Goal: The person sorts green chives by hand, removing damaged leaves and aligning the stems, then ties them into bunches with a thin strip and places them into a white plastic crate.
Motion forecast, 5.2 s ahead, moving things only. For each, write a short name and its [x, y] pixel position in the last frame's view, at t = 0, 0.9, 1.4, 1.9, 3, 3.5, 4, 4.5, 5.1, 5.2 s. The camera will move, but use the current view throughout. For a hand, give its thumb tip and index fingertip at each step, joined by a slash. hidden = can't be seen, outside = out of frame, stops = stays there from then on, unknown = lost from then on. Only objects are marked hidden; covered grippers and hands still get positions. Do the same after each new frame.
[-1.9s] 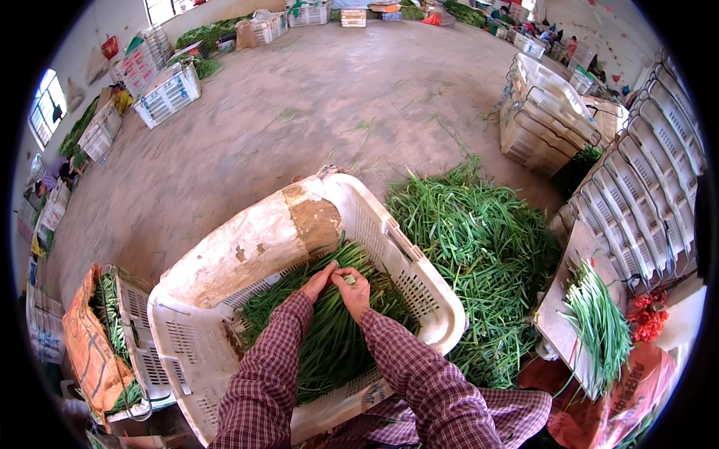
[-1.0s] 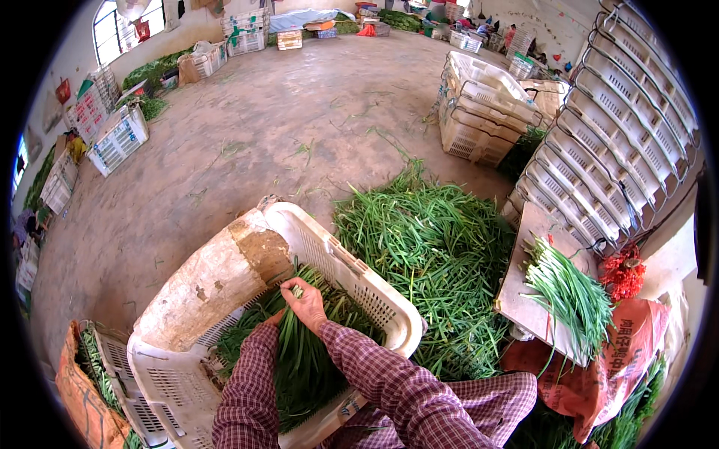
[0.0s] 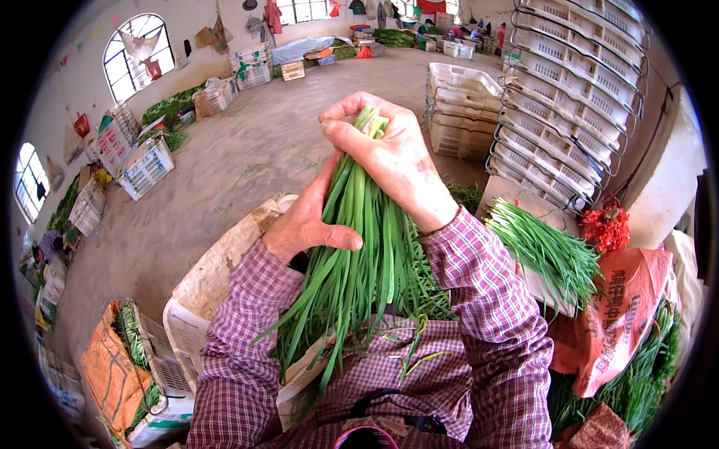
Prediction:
bunch of green chives: [354, 230] [373, 298] [358, 287] [320, 285] [315, 292] [315, 295] [317, 295] [319, 290] [316, 277] [314, 277]
left hand: [352, 241]/[345, 149] [382, 323]/[387, 299] [368, 337]/[369, 304] [324, 341]/[325, 318] [307, 351]/[320, 323] [308, 351]/[318, 325] [312, 347]/[317, 313] [309, 341]/[312, 310] [294, 308]/[301, 261] [294, 303]/[302, 257]
right hand: [334, 130]/[334, 129] [363, 284]/[381, 243] [351, 265]/[374, 234] [387, 245]/[395, 216] [466, 213]/[475, 202] [436, 233]/[439, 225] [389, 270]/[391, 264] [457, 213]/[461, 214] [418, 240]/[425, 238] [443, 230]/[449, 230]

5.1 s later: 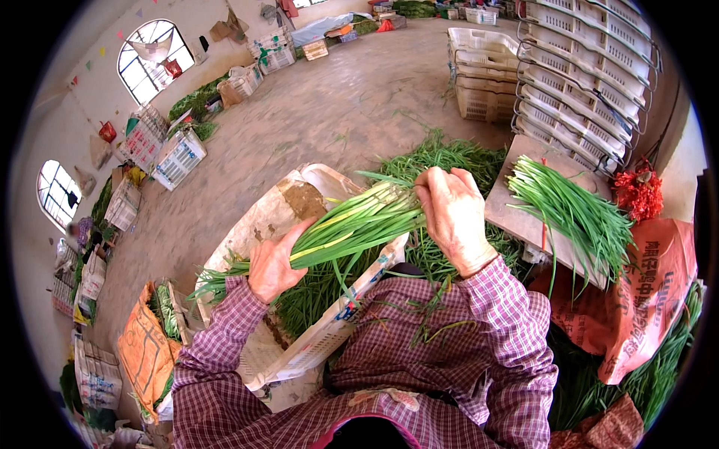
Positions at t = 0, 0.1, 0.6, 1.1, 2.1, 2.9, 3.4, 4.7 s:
bunch of green chives: [326, 236] [322, 235] [310, 241] [310, 239] [328, 249] [317, 242] [325, 246] [327, 242]
left hand: [305, 267]/[310, 220] [305, 262]/[309, 215] [298, 258]/[317, 209] [281, 249]/[312, 210] [301, 248]/[339, 226] [279, 248]/[314, 218] [288, 250]/[323, 222] [296, 245]/[337, 213]
right hand: [419, 191]/[426, 188] [448, 180]/[454, 180] [378, 227]/[377, 218] [485, 184]/[491, 180] [387, 215]/[393, 203] [493, 188]/[496, 180] [433, 212]/[436, 207] [397, 254]/[394, 238]

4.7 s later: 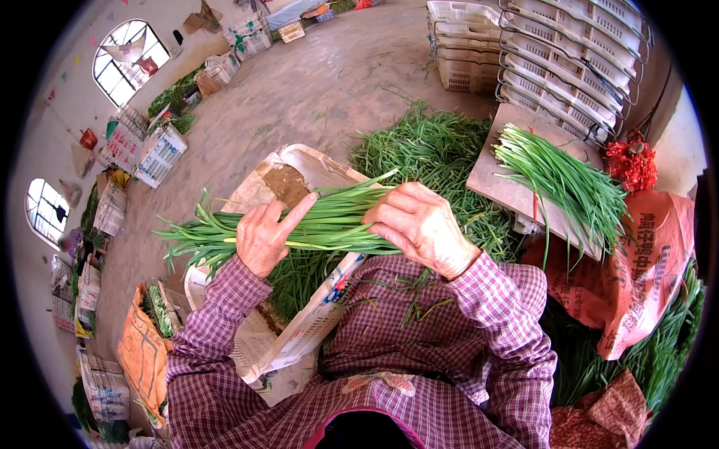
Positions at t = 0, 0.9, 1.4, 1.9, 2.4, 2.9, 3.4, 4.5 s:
bunch of green chives: [306, 224] [298, 220] [292, 224] [290, 223] [292, 225] [299, 213] [284, 210] [302, 225]
left hand: [275, 230]/[313, 194] [265, 235]/[291, 190] [265, 232]/[296, 191] [264, 230]/[296, 190] [264, 231]/[294, 190] [270, 229]/[276, 186] [262, 231]/[262, 188] [297, 238]/[306, 186]
right hand: [378, 231]/[373, 215] [454, 193]/[459, 190] [387, 217]/[389, 210] [385, 211]/[384, 203] [387, 214]/[384, 212] [400, 223]/[418, 184] [457, 205]/[457, 194] [350, 228]/[348, 222]

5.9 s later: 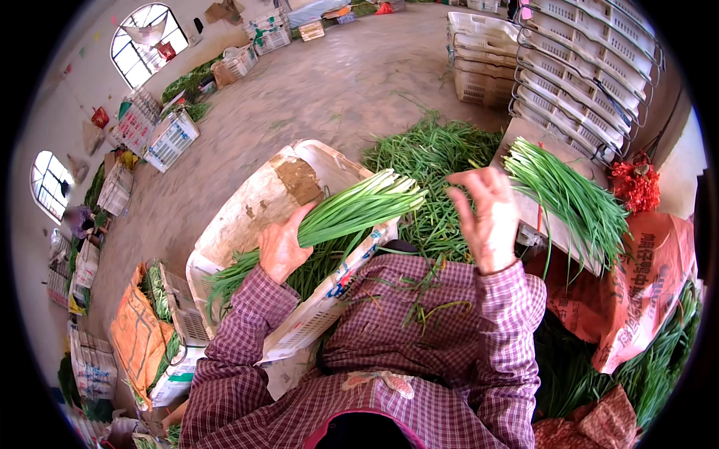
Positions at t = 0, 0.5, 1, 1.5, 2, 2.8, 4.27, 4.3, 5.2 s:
bunch of green chives: [326, 222] [325, 225] [344, 214] [414, 262] [391, 267] [368, 273] [352, 284] [352, 284] [366, 282]
left hand: [306, 243]/[310, 205] [309, 255]/[311, 217] [343, 263]/[355, 244] [395, 326]/[409, 281] [384, 202]/[382, 177] [334, 197]/[339, 190] [350, 242]/[350, 210] [349, 242]/[349, 211] [366, 243]/[362, 224]
right hand: [454, 191]/[457, 182] [475, 161]/[479, 161] [444, 180]/[440, 158] [426, 203]/[415, 194] [381, 215]/[383, 184] [477, 182]/[473, 175] [388, 232]/[383, 229] [392, 229]/[387, 227] [363, 214]/[368, 209]

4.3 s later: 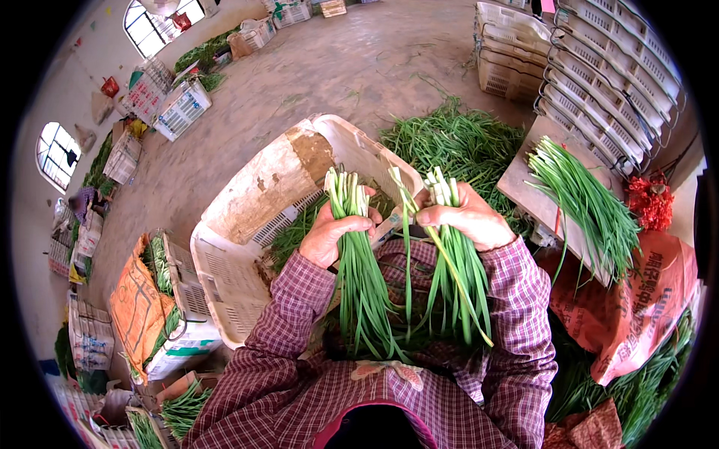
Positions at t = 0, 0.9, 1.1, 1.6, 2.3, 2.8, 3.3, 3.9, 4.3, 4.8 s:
bunch of green chives: [371, 269] [385, 268] [374, 270] [376, 273] [368, 275] [385, 268] [374, 276] [375, 280] [343, 272] [375, 260]
left hand: [369, 225]/[372, 191] [389, 227]/[385, 206] [374, 226]/[377, 209] [363, 219]/[365, 203] [373, 232]/[371, 213] [393, 231]/[392, 201] [392, 231]/[383, 198] [387, 232]/[379, 200] [327, 208]/[332, 191] [360, 214]/[368, 191]
right hand: [420, 216]/[414, 212] [389, 196]/[394, 192] [411, 187]/[414, 185] [376, 235]/[388, 217] [428, 194]/[433, 186] [378, 198]/[387, 189] [422, 179]/[425, 170] [442, 157]/[447, 161] [568, 125]/[577, 117] [353, 193]/[358, 191]

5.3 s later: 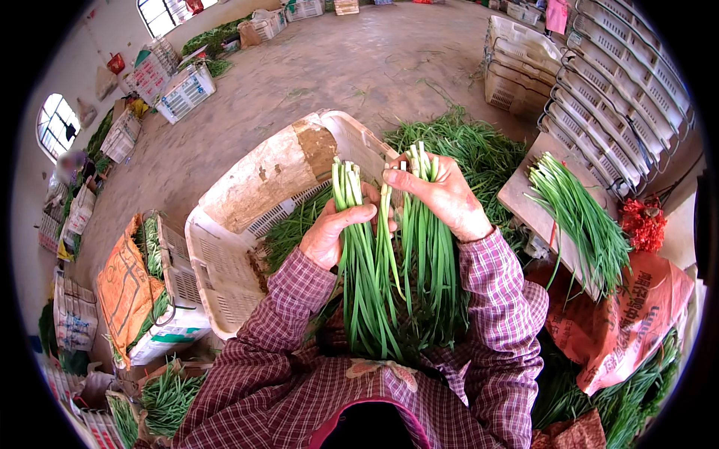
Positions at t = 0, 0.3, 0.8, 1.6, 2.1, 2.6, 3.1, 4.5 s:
bunch of green chives: [391, 256] [392, 257] [367, 251] [334, 263] [366, 257] [365, 256] [427, 245] [349, 171]
left hand: [368, 207]/[375, 193] [378, 208]/[384, 195] [337, 174]/[342, 167] [297, 171]/[306, 173] [352, 169]/[364, 166] [340, 162]/[353, 162] [406, 184]/[427, 170] [247, 60]/[251, 54]
right hand: [387, 177]/[385, 175] [381, 178]/[382, 181] [366, 225]/[375, 205] [462, 167]/[459, 163] [402, 186]/[400, 185] [543, 132]/[531, 118] [435, 162]/[433, 151] [450, 223]/[443, 203]

